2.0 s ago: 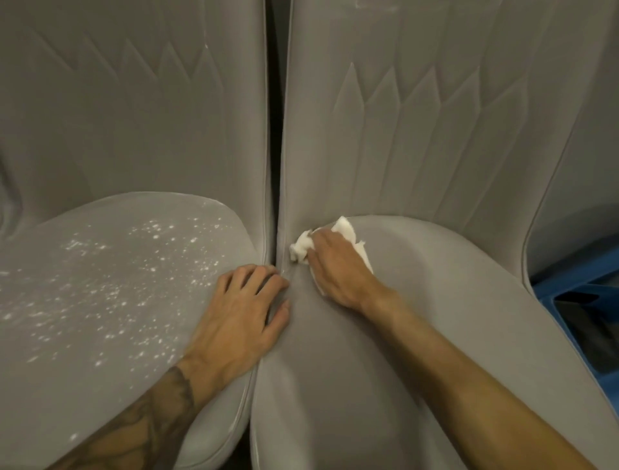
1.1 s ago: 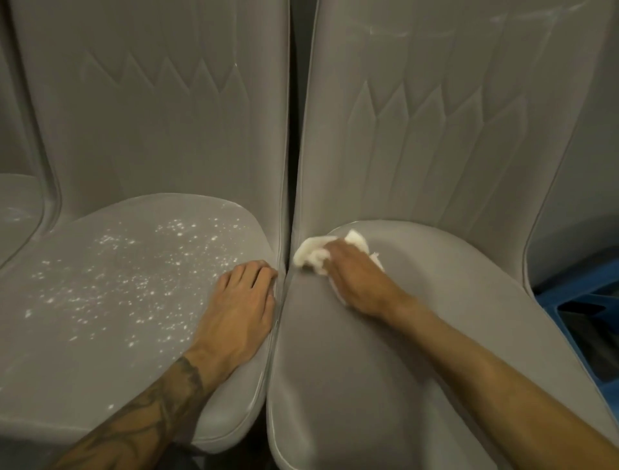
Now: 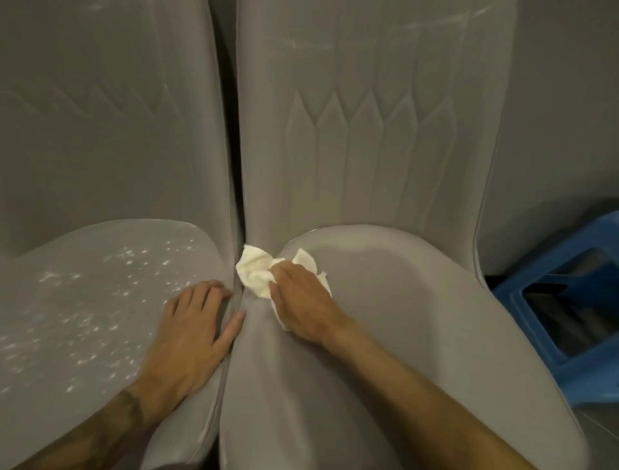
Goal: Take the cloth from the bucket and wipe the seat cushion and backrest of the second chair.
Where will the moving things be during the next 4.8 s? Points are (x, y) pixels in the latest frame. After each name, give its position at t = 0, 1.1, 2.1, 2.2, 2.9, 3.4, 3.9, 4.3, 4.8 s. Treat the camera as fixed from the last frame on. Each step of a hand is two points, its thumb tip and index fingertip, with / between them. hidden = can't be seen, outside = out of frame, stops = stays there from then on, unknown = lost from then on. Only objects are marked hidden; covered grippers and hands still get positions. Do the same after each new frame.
white cloth: (278, 277) (272, 347) (440, 102) (444, 92) outside (464, 17) outside outside outside
left hand: (238, 312)/(229, 303) (227, 310)/(225, 303) (271, 108)/(241, 64) stops
right hand: (278, 290)/(276, 288) (277, 366)/(260, 346) (429, 125)/(444, 92) (432, 114)/(449, 79) (459, 6)/outside (455, 5)/(468, 12) outside outside outside

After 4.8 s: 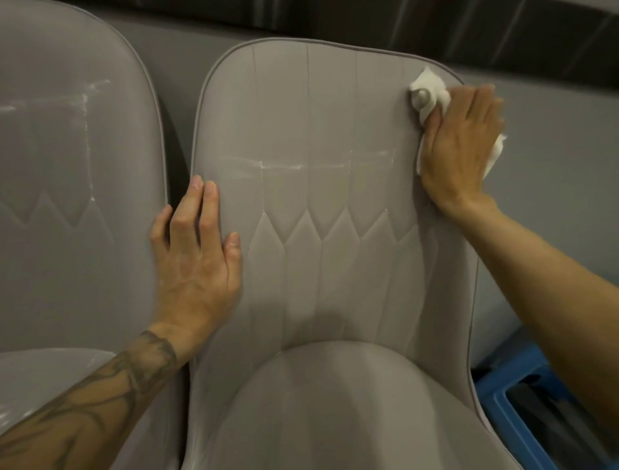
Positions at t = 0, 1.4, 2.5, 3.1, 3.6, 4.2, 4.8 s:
white cloth: (446, 118) (401, 234) (389, 156) (385, 140) (386, 123) (392, 148) (379, 173)
right hand: (438, 101)/(447, 105) (383, 240)/(389, 230) (372, 176)/(377, 164) (370, 140)/(377, 136) (372, 127)/(371, 105) (379, 146)/(385, 122) (365, 177)/(370, 161)

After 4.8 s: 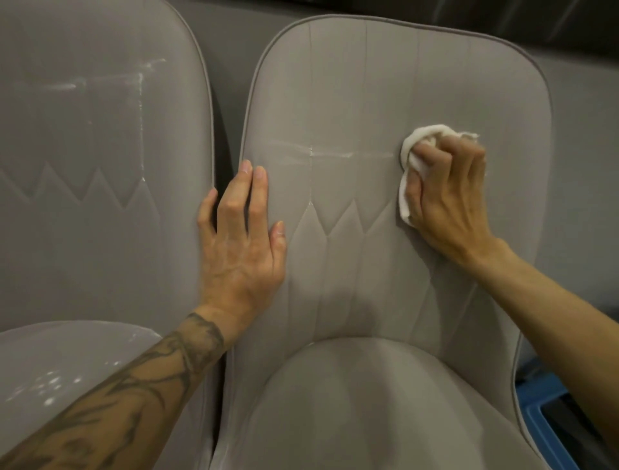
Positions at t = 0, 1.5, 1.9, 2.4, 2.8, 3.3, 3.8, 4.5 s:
white cloth: (433, 165) (432, 154) (431, 168) (414, 224) (404, 201) (400, 110) (378, 108) (358, 257)
right hand: (417, 168)/(424, 151) (427, 143)/(440, 128) (426, 157)/(437, 143) (403, 221)/(412, 201) (388, 206)/(391, 187) (406, 90)/(416, 78) (377, 99)/(385, 83) (347, 257)/(343, 240)

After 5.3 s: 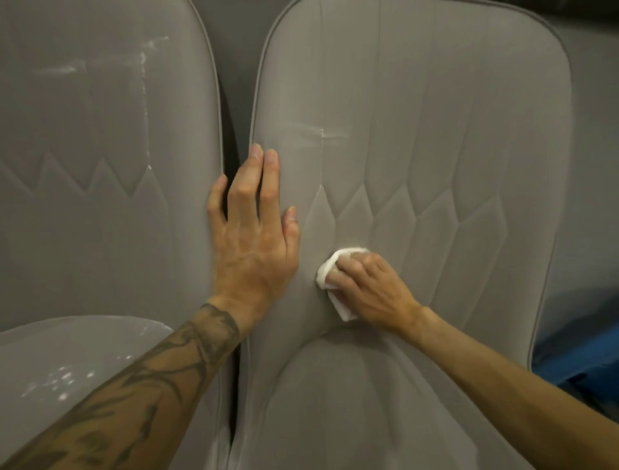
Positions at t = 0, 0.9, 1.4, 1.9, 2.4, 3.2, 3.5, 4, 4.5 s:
white cloth: (343, 278) (290, 137) (291, 101) (284, 90) (285, 134) (264, 340) (255, 274) outside outside
left hand: (282, 205)/(259, 155) (241, 163)/(212, 109) (232, 163)/(211, 108) (219, 167)/(201, 108) (220, 171)/(202, 107) (211, 336)/(193, 281) (222, 408)/(209, 345) (192, 447)/(192, 409) (190, 456)/(194, 406)
right hand: (337, 277)/(328, 265) (282, 115)/(281, 100) (279, 74)/(282, 67) (275, 53)/(276, 47) (280, 104)/(280, 93) (258, 341)/(241, 323) (247, 273)/(237, 259) outside outside

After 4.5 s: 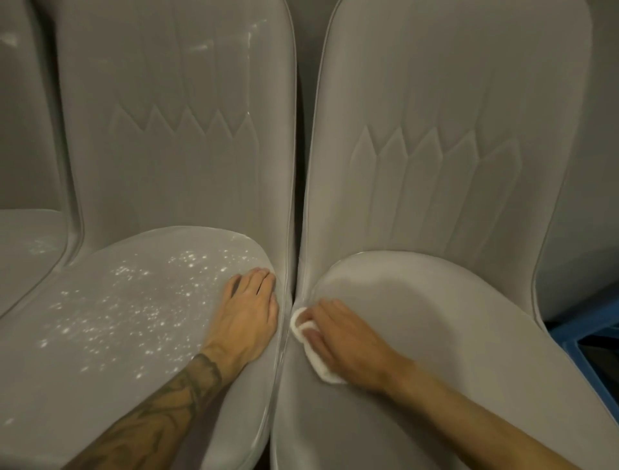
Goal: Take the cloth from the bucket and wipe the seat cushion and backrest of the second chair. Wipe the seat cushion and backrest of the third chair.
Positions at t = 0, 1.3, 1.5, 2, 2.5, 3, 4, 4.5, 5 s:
white cloth: (314, 344) (248, 281) (201, 287) (187, 272) (205, 267) (203, 262) (207, 254) (215, 247) (146, 264)
left hand: (272, 295)/(270, 279) (81, 264)/(92, 262) (74, 267)/(90, 263) (74, 267)/(93, 262) (70, 269)/(93, 262) stops
right hand: (307, 324)/(307, 324) (244, 281)/(260, 273) (198, 278)/(214, 274) (183, 263)/(200, 260) (202, 261)/(214, 256) (197, 258)/(210, 253) (198, 250)/(215, 240) (205, 240)/(224, 233) (141, 259)/(153, 253)

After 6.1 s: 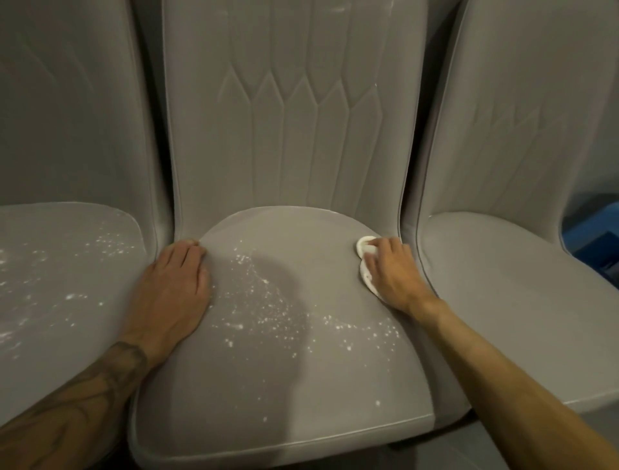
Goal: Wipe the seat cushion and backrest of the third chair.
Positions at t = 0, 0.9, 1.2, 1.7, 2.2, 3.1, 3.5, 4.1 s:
white cloth: (370, 265) (387, 299) (400, 301) (413, 309) (401, 334) (334, 368) (329, 362) (343, 307)
right hand: (370, 250)/(373, 244) (390, 295)/(392, 292) (401, 289)/(402, 282) (415, 302)/(422, 299) (397, 324)/(401, 321) (335, 358)/(335, 354) (330, 350)/(329, 344) (342, 299)/(345, 289)

